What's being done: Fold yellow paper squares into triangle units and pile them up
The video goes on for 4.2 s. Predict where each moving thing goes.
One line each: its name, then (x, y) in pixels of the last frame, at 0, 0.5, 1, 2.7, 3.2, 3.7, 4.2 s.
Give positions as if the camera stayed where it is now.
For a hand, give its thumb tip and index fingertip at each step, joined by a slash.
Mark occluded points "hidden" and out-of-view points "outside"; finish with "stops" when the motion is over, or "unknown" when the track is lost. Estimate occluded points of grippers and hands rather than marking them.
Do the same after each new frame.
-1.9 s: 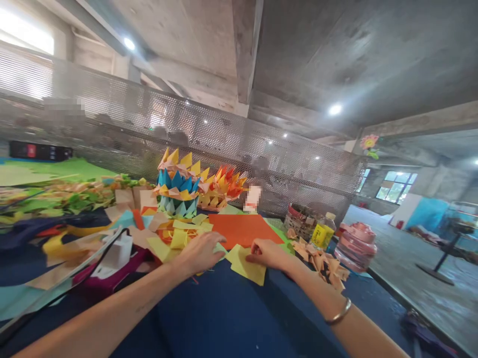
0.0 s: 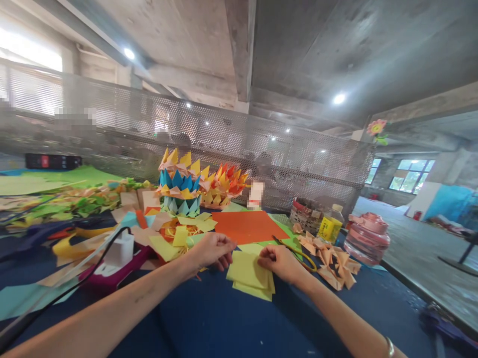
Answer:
stack of yellow paper squares: (251, 274) (252, 286) stops
large orange paper sheet: (248, 227) (248, 227) (248, 227) (247, 195) (238, 207) (233, 223) (238, 222)
right hand: (256, 258)/(256, 255) (258, 256)/(259, 253) (280, 248)/(280, 241) (261, 214)/(263, 212) (256, 224)/(257, 219) (256, 231)/(257, 224) (244, 245)/(244, 240)

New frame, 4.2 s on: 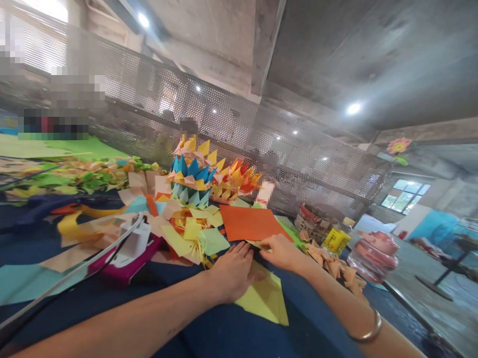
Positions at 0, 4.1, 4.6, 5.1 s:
large orange paper sheet: (252, 224) (283, 214) (277, 228) (288, 210)
large yellow paper sheet: hidden (266, 255) (266, 266) (271, 257)
left hand: (259, 274)/(259, 256) (261, 238)/(261, 237) (263, 242)/(263, 239) (265, 249)/(265, 244)
right hand: (257, 250)/(256, 243) (295, 238)/(296, 237) (270, 244)/(273, 238) (292, 229)/(294, 224)

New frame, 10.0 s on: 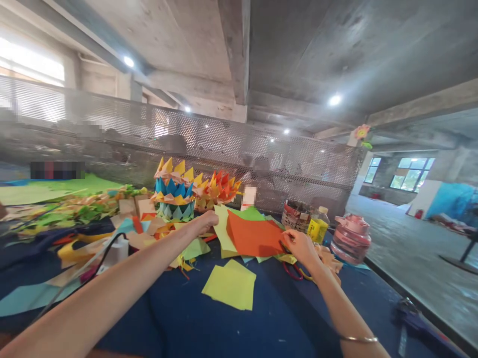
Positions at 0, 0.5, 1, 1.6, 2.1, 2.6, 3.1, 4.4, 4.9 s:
large yellow paper sheet: (223, 230) (218, 238) (213, 229) stops
red-handled scissors: (293, 270) (293, 270) (293, 270) (293, 270) (287, 256) (277, 251) (268, 245) (261, 257) (262, 258)
small folded yellow paper piece: (287, 259) (287, 259) (288, 259) (257, 242) (251, 245) stops
left hand: (229, 211)/(228, 211) (241, 230)/(241, 222) (254, 266)/(257, 258) (238, 263)/(240, 256) (236, 261)/(238, 254) (236, 269)/(238, 262) (228, 260)/(231, 253) (234, 274)/(233, 270) (233, 264)/(233, 261)
right hand: (281, 237)/(282, 232) (293, 242)/(294, 237) (290, 252)/(291, 247) (272, 242)/(273, 235) (288, 256)/(290, 250) unknown

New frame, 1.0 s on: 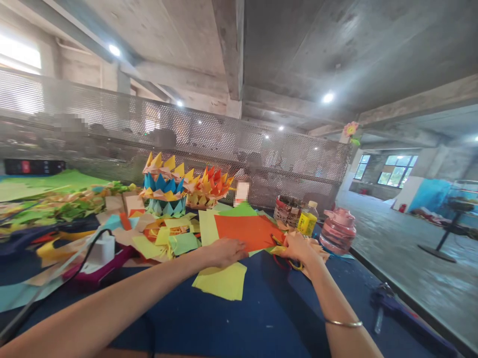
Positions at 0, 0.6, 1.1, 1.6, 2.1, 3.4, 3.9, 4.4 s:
red-handled scissors: (282, 257) (282, 257) (277, 248) (268, 243) (259, 238) (252, 250) stops
small folded yellow paper piece: (278, 251) (248, 235) (242, 238) stops
left hand: (245, 258)/(248, 250) (229, 256)/(231, 249) (227, 254)/(229, 247) (226, 261)/(229, 255) (219, 253)/(222, 247) (224, 266)/(224, 263) (224, 256)/(224, 254) (224, 252)/(223, 249)
right hand: (280, 245)/(282, 240) (263, 235)/(264, 228) (278, 248)/(280, 243) unknown

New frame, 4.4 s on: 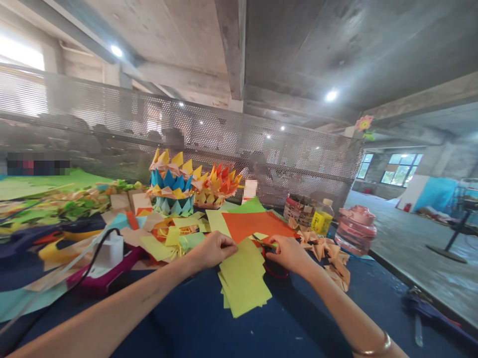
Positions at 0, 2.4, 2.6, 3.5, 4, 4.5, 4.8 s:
red-handled scissors: (270, 252) (264, 264) stops
yellow paper square: (242, 265) (246, 238) (248, 239) (246, 240) stops
right hand: (268, 251)/(268, 245) (255, 237)/(254, 239) (257, 235)/(256, 239) (253, 236)/(258, 230) (250, 239)/(254, 250) stops

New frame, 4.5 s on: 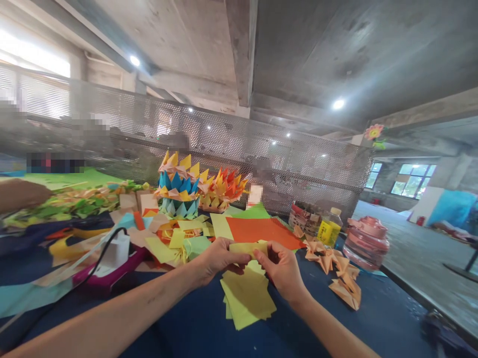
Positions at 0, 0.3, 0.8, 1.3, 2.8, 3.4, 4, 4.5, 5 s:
red-handled scissors: (270, 273) (270, 273) (270, 273) (270, 273) (270, 273) (270, 273) (273, 265) (290, 260) hidden
yellow paper square: (248, 251) (249, 250) (248, 249) (250, 248) (250, 242) (250, 245) (241, 237) (241, 237) (246, 253)
left hand: (251, 247)/(252, 247) (252, 254)/(252, 255) (250, 253)/(250, 252) (244, 247)/(244, 245) (239, 245)/(238, 242) (242, 243)/(242, 240) (237, 241)/(236, 240) (239, 242)/(238, 240) (247, 252)/(245, 248)
right hand: (254, 250)/(262, 262) (255, 249)/(262, 261) (249, 256)/(251, 254) (252, 255)/(256, 247) (261, 242)/(259, 238) (258, 245)/(256, 241) (273, 258)/(274, 253) (286, 245)/(287, 239) (259, 250)/(254, 248)

